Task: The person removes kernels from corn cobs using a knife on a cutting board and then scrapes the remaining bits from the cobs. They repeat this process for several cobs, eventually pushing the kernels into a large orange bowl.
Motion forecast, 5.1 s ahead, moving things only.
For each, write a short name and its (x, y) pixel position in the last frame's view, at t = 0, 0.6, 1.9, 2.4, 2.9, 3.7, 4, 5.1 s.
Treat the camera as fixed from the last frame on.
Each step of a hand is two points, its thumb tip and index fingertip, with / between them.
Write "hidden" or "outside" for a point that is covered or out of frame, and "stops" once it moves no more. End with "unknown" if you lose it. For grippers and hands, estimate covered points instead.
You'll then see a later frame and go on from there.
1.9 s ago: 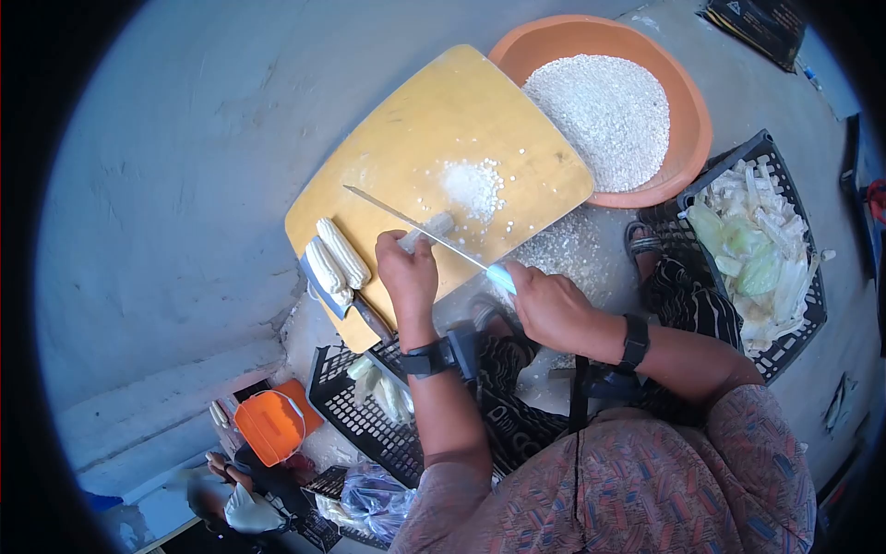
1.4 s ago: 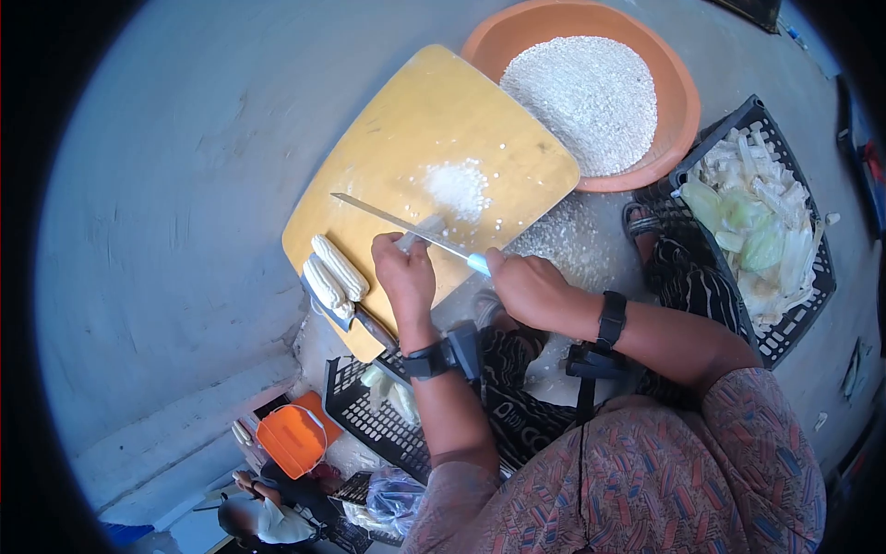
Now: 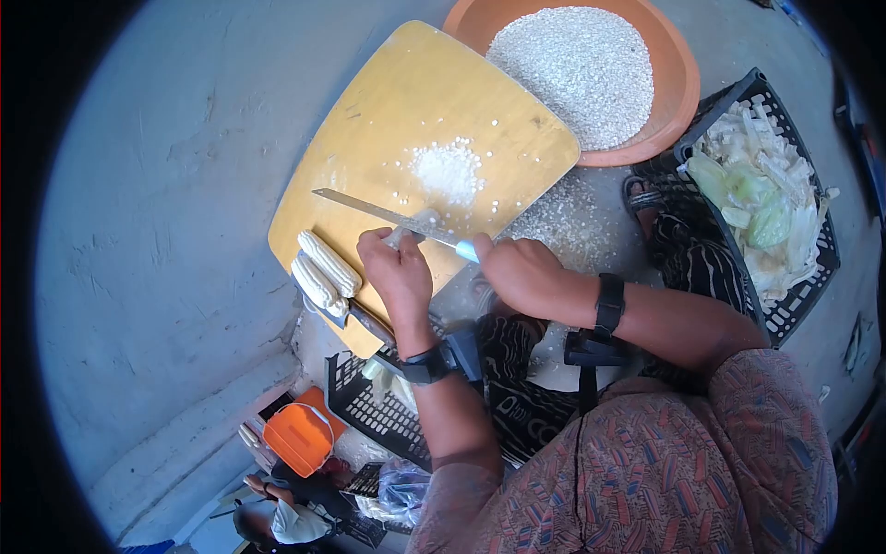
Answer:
large knife with light blue handle: (407, 223) (404, 216) (423, 220) (417, 212) (423, 208) (432, 137) (437, 140) (414, 58)
shaved white corn cob: (411, 229) (412, 229) (413, 232) (412, 229) (415, 224) (420, 218) (427, 221) (433, 165)
right hand: (494, 280)/(495, 254) (493, 265)/(489, 248) (504, 263)/(501, 249) (493, 253)/(492, 240) (495, 245)/(492, 238) (460, 202)/(476, 175) (458, 211)/(467, 192) (436, 121)/(436, 109)

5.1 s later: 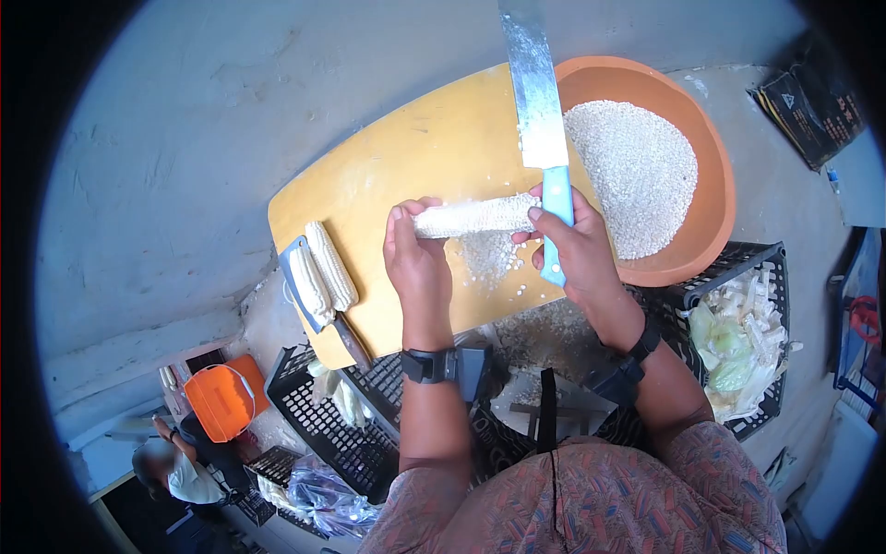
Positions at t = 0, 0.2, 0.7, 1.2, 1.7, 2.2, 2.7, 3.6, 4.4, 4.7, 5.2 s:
large knife with light blue handle: (543, 134) (536, 122) (538, 150) (520, 198) (530, 211) (515, 214) (478, 296) (546, 245) (492, 279) (478, 307) (490, 270)
shaved white corn cob: (475, 216) (478, 212) (467, 211) (455, 195) (447, 209) (500, 201) (598, 225) (742, 278) stops
white ear of corn: (307, 278) (307, 278) (307, 278) (307, 278) (307, 278) (307, 278) (307, 278) (308, 275) (312, 258) (335, 247) (447, 255)
white ear of corn: (331, 265) (331, 265) (331, 265) (331, 265) (331, 265) (331, 265) (331, 265) (331, 265) (353, 257) (358, 245) (358, 245)
small pile of white corn kernels: (489, 253) (489, 253) (489, 253) (489, 253) (489, 253) (489, 253) (489, 253) (537, 204) hidden hidden hidden
left hand: (395, 210)/(418, 207) (415, 199)/(426, 195) (401, 216)/(405, 213) (394, 237)/(396, 241) (396, 253)/(392, 255) (430, 296)/(451, 265) (347, 289)/(326, 282) (354, 298)/(318, 285) (313, 285)/(307, 286) (320, 287)/(316, 283) (439, 264)/(416, 247)
right hand: (534, 212)/(534, 196) (537, 217)/(533, 191) (540, 240)/(537, 212) (530, 271)/(527, 253) (541, 285)/(536, 272) (533, 305)/(539, 296) (513, 360)/(518, 344) (572, 314)/(578, 299) (535, 344)/(537, 326) (524, 357)/(529, 340) (534, 341)/(541, 322)

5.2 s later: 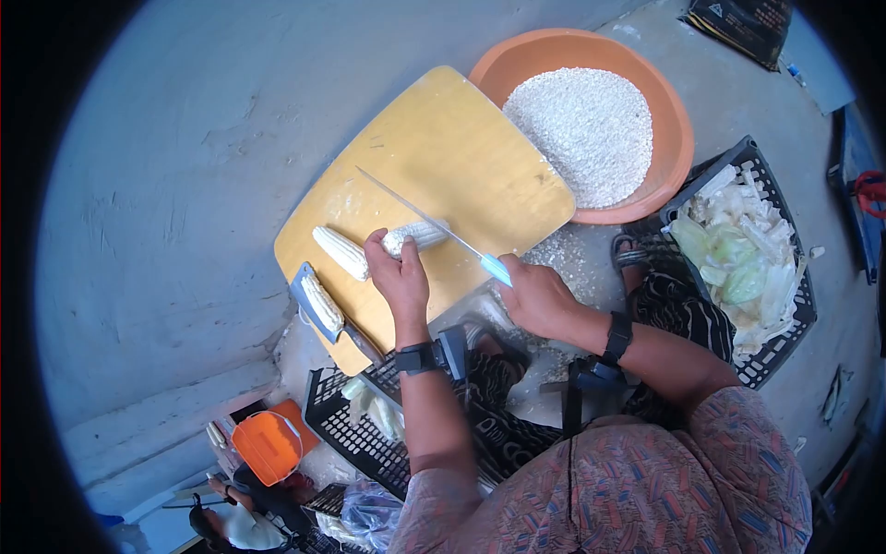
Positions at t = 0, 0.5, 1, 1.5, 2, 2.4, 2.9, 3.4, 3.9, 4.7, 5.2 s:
large knife with light blue handle: (446, 231) (449, 228) (433, 210) (459, 226) (440, 211) (457, 227) (444, 208) (442, 214) (462, 237) (456, 228) (442, 213)
white ear of corn: (415, 235) (426, 225) (431, 221) (437, 223) (441, 222) (436, 225) (445, 223) (436, 231) stops
left hand: (405, 240)/(385, 233) (404, 216)/(401, 223) (413, 212)/(408, 220) (424, 213)/(413, 220) (430, 214)/(416, 222) (418, 215)/(408, 224) (441, 219)/(426, 220) (412, 221)/(405, 225) (419, 225)/(409, 229) (427, 223)/(413, 225) (438, 224)/(421, 224)
right hand: (505, 285)/(508, 267) (515, 291)/(523, 280) (488, 262)/(498, 251) (523, 287)/(530, 275) (503, 264)/(501, 251) (526, 282)/(525, 272) (498, 253)/(497, 247) (505, 275)/(505, 259) (532, 305)/(541, 288) (528, 287)/(527, 275) (497, 261)/(493, 253)

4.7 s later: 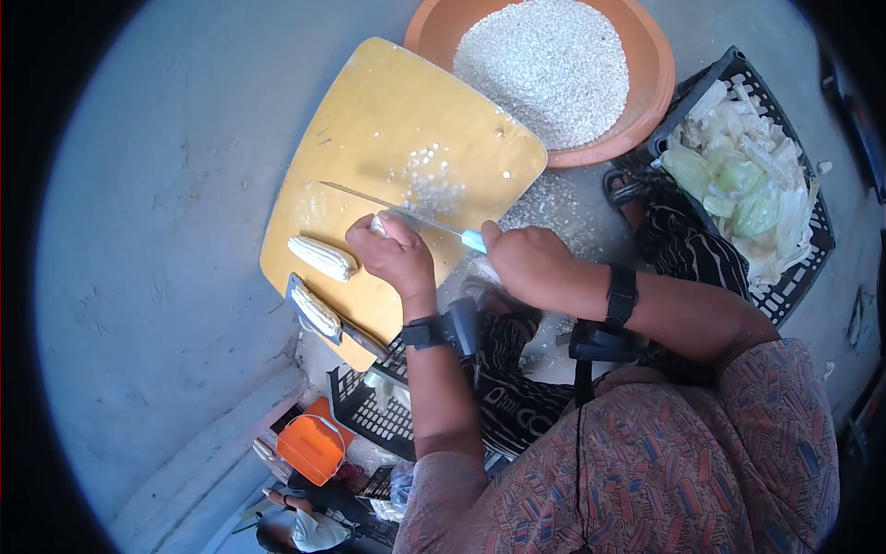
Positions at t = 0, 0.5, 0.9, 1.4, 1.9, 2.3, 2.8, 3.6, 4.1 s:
large knife with light blue handle: (413, 215) (399, 199) (399, 194) (412, 232) (402, 220) (393, 212) (400, 215) (409, 209) (404, 202)
left hand: (382, 216)/(370, 220) (394, 214)/(377, 218) (375, 230)/(370, 229) (371, 227)/(370, 234) (387, 227)/(381, 239) (387, 219)/(376, 229) (388, 220)/(376, 229) (396, 217)/(381, 221) (384, 222)/(366, 230)
right hand: (505, 261)/(502, 247) (470, 235)/(465, 226) (466, 234)/(466, 225) (513, 283)/(512, 265) (491, 270)/(485, 247) (475, 248)/(468, 230) (488, 255)/(485, 242) (490, 248)/(485, 237) (477, 239)/(470, 229)

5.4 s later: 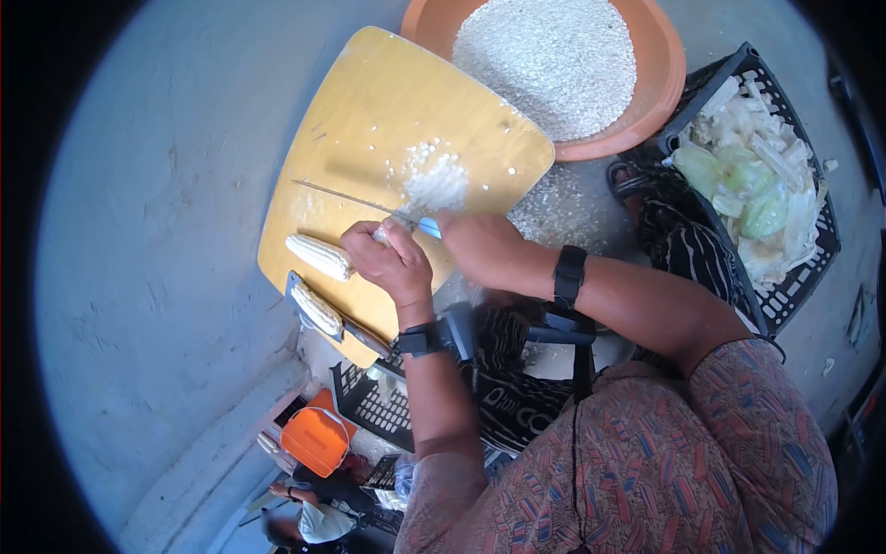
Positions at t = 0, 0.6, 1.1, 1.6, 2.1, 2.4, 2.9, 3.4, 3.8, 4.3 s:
large knife with light blue handle: (379, 208) (388, 215) (389, 210) (387, 205) (388, 205) (397, 231) (390, 227) (378, 206) (404, 219) (383, 209)
left hand: (385, 225)/(375, 231) (371, 228)/(364, 233) (381, 225)/(371, 228) (383, 224)/(370, 226) (376, 239)/(369, 238) (368, 229)/(370, 238) (367, 234)/(367, 243) (394, 214)/(385, 228) (388, 223)/(379, 232) (398, 226)/(390, 235)
right hand: (460, 247)/(451, 226) (469, 249)/(468, 237) (462, 242)/(459, 230) (464, 237)/(461, 228) (468, 244)/(465, 233) (494, 277)/(495, 259) (479, 261)/(471, 244) (454, 234)/(452, 224) (487, 256)/(484, 239) (454, 237)/(455, 231)

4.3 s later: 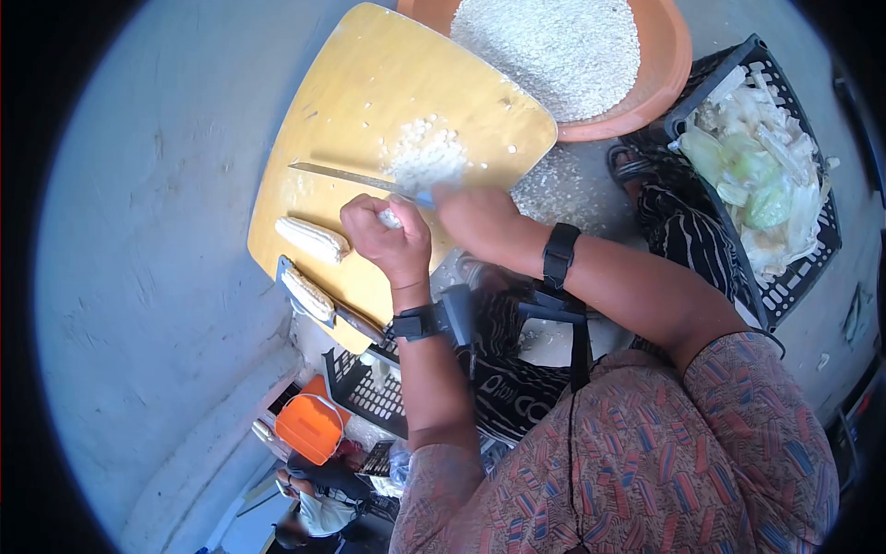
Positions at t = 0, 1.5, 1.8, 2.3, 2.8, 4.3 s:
large knife with light blue handle: (377, 183) (376, 180) (373, 180) (370, 177) (375, 147) (343, 162)
white ear of corn: (396, 211) (403, 201) (401, 200) (401, 201) (379, 203) (380, 207)
left hand: (392, 200)/(383, 209) (408, 200)/(387, 203) (400, 197)/(384, 200) (403, 197)/(388, 198) (348, 209)/(350, 221) (397, 215)/(367, 202)
right hand: (450, 212)/(451, 206) (456, 212)/(455, 202) (450, 208)/(448, 200) (449, 205)/(448, 195) (448, 209)/(460, 188) (425, 225)/(429, 206)

